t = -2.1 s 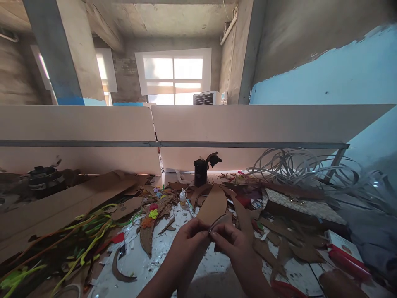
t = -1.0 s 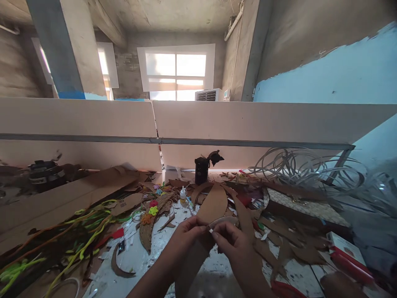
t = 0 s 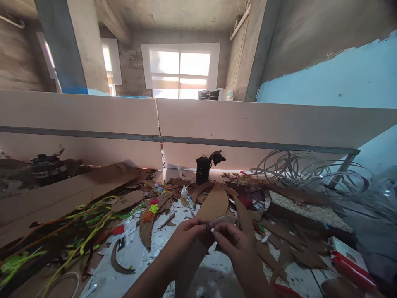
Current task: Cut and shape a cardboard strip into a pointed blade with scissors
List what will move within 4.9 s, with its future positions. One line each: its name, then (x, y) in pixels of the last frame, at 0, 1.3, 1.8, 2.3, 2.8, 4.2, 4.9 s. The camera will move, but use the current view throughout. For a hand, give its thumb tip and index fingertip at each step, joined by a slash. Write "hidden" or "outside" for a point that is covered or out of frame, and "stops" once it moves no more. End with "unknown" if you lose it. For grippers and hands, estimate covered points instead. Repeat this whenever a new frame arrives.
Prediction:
left hand: (210, 227)/(215, 227) (214, 233)/(223, 238) (216, 235)/(219, 247) (213, 235)/(219, 249) (215, 234)/(220, 249) (208, 238)/(220, 251) (212, 237)/(219, 253)

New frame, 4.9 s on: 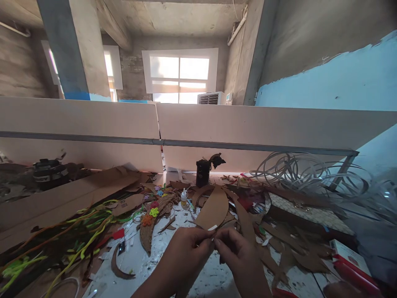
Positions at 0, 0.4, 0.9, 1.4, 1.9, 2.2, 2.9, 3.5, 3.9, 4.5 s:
right hand: (216, 238)/(214, 244) (216, 236)/(216, 244) (216, 238)/(215, 244) (214, 239)/(213, 245) (213, 242)/(212, 249) (214, 241)/(211, 248) (213, 242)/(210, 249) (214, 242)/(212, 249) (215, 240)/(216, 250) (216, 241)/(219, 250)

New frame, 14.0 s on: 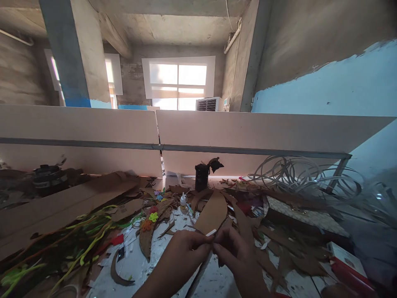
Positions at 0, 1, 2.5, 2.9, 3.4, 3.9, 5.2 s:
curved white and brown cardboard blade: (212, 245) (211, 246) (189, 238) (198, 241) (201, 242) stops
left hand: (211, 247)/(221, 265) (210, 245)/(219, 261) (189, 221)/(193, 227) (198, 223)/(198, 228) (198, 224)/(200, 229) (198, 224)/(199, 229) (197, 221)/(197, 226)
right hand: (212, 241)/(218, 246) (213, 245)/(219, 250) (226, 235)/(231, 241) (214, 234)/(213, 237) (215, 234)/(211, 239) (214, 236)/(210, 241) (211, 237)/(208, 244)

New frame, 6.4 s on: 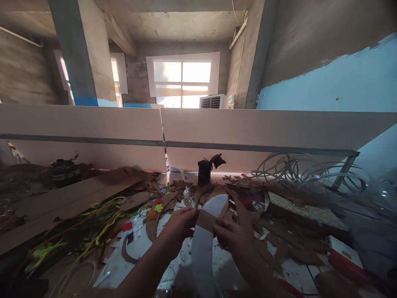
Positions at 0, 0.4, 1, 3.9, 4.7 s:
curved white and brown cardboard blade: (204, 230) (203, 236) (180, 267) outside outside
left hand: (200, 209)/(203, 215) (198, 209)/(214, 226) (168, 239)/(192, 242) outside unknown
right hand: (213, 224)/(215, 233) (211, 229)/(211, 236) (203, 244)/(204, 255) unknown

